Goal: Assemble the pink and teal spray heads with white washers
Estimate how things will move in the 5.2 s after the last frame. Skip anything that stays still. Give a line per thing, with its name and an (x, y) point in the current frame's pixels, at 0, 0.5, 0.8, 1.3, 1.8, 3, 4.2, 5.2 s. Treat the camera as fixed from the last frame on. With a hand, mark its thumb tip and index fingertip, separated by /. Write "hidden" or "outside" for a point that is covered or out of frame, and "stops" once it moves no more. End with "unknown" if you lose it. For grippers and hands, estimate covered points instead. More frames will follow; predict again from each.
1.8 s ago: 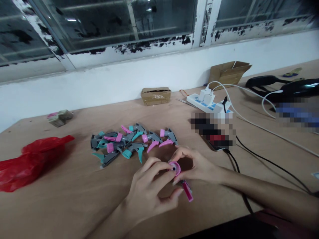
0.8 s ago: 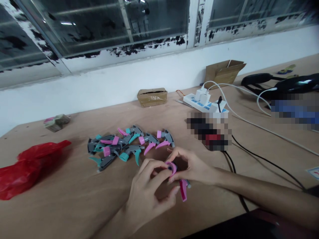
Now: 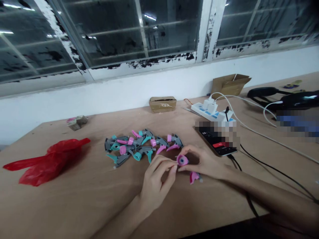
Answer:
pink and grey spray head: (188, 167) (178, 126) (183, 123) stops
pink and grey spray head: (175, 141) (175, 141) (174, 141) (169, 132) (171, 130) (166, 132) (183, 128) (183, 128)
teal and grey spray head: (145, 153) (145, 153) (145, 153) (145, 153) (145, 153) (148, 153) (148, 155) (136, 159)
teal and grey spray head: (119, 159) (119, 159) (119, 159) (119, 159) hidden hidden (103, 163) (93, 169)
left hand: (174, 169)/(180, 169) (173, 169)/(177, 172) (174, 170)/(177, 175) (162, 159)/(164, 158) (142, 145)/(138, 139) (144, 159)/(140, 147) (136, 145)/(136, 141) (134, 152)/(129, 140)
right hand: (182, 169)/(182, 159) (174, 127)/(174, 124) (167, 149)/(165, 131) (167, 137)/(167, 127) (168, 134)/(168, 125) (165, 134)/(163, 128) unknown

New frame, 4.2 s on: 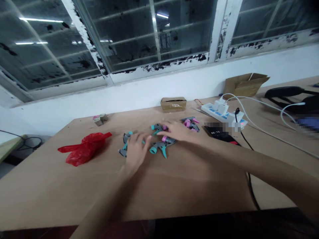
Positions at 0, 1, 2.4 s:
teal and grey spray head: (159, 148) (149, 151) hidden
teal and grey spray head: (124, 151) (117, 155) (128, 145)
left hand: (150, 139)/(149, 136) (148, 145)/(143, 135) (171, 152)/(163, 133)

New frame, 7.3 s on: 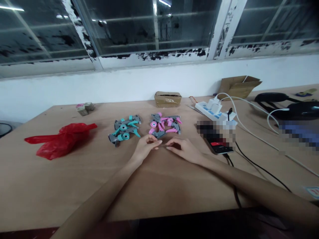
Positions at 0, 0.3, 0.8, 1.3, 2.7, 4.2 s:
pink and grey spray head: (158, 133) (158, 133) (158, 133) (158, 133) (188, 167) (182, 158)
left hand: (162, 142)/(158, 143) (149, 137)/(148, 138) (150, 133)/(151, 130) (150, 127)/(148, 124) (179, 170)/(185, 163) (171, 159)/(175, 160)
right hand: (169, 148)/(166, 147) (170, 148)/(168, 148) (173, 146)/(171, 146) (174, 147)/(171, 146) (179, 166)/(180, 167) (183, 156)/(177, 154)

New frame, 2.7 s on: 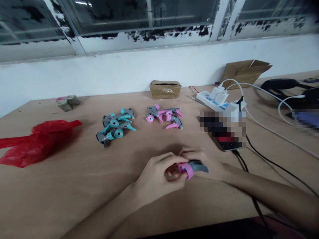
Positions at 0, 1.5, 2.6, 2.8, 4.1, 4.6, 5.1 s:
pink and grey spray head: (175, 121) (175, 121) (175, 121) (175, 121) (184, 150) (187, 150) (184, 152)
pink and grey spray head: (192, 169) (184, 157) (183, 150) (184, 153) hidden hidden hidden
left hand: (182, 176)/(189, 166) (172, 161)/(176, 162) (154, 138)/(150, 145) (152, 134)/(149, 135) (180, 148)/(179, 139) (177, 148)/(176, 144) (174, 149)/(176, 147)
right hand: (182, 170)/(183, 170) (185, 155)/(178, 153) (180, 164)/(176, 142) (184, 180)/(174, 142) (178, 171)/(176, 135) (180, 179)/(178, 140) (183, 183)/(176, 141)

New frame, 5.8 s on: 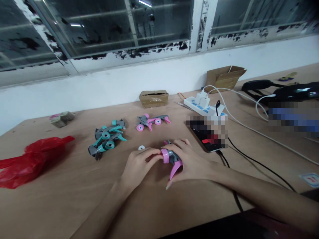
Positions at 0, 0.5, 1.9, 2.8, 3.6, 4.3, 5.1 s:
pink and grey spray head: (171, 159) (173, 155) (174, 154) (171, 154) (180, 131) (172, 133) (173, 136)
left hand: (161, 156)/(163, 156) (163, 154)/(164, 151) (163, 154)/(166, 150) (157, 151)/(158, 154) (139, 144)/(138, 150) (138, 142)/(136, 148) (145, 129)/(137, 123)
right hand: (170, 188)/(163, 153) (173, 182)/(164, 145) (169, 182)/(164, 147) (165, 181)/(166, 148) (180, 133)/(178, 125) (180, 138)/(172, 136) (188, 141)/(176, 133)

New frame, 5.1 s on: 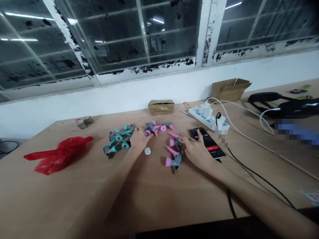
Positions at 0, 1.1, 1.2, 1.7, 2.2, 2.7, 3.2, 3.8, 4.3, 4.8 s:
pink and grey spray head: (149, 129) (178, 166) (178, 166) (179, 169) (178, 170) (176, 166) (175, 164) (184, 153) (184, 150) (183, 149)
white washer: hidden hidden hidden hidden hidden hidden hidden (160, 152) (145, 147) (147, 151)
left hand: (152, 135)/(145, 128) (172, 168)/(170, 159) (174, 170)/(173, 159) (174, 172)/(174, 161) (172, 174)/(175, 165) (168, 169)/(168, 161) (166, 168)/(167, 172) (157, 154)/(158, 159) (144, 144)/(143, 152) (147, 148)/(144, 154)
right hand: (190, 148)/(179, 139) (175, 154)/(174, 158) (175, 155)/(176, 159) (174, 157)/(175, 160) (175, 156)/(176, 162) (174, 155)/(176, 158) (171, 156)/(175, 158) (181, 143)/(185, 151) (181, 142)/(182, 143) (181, 142)/(183, 142)

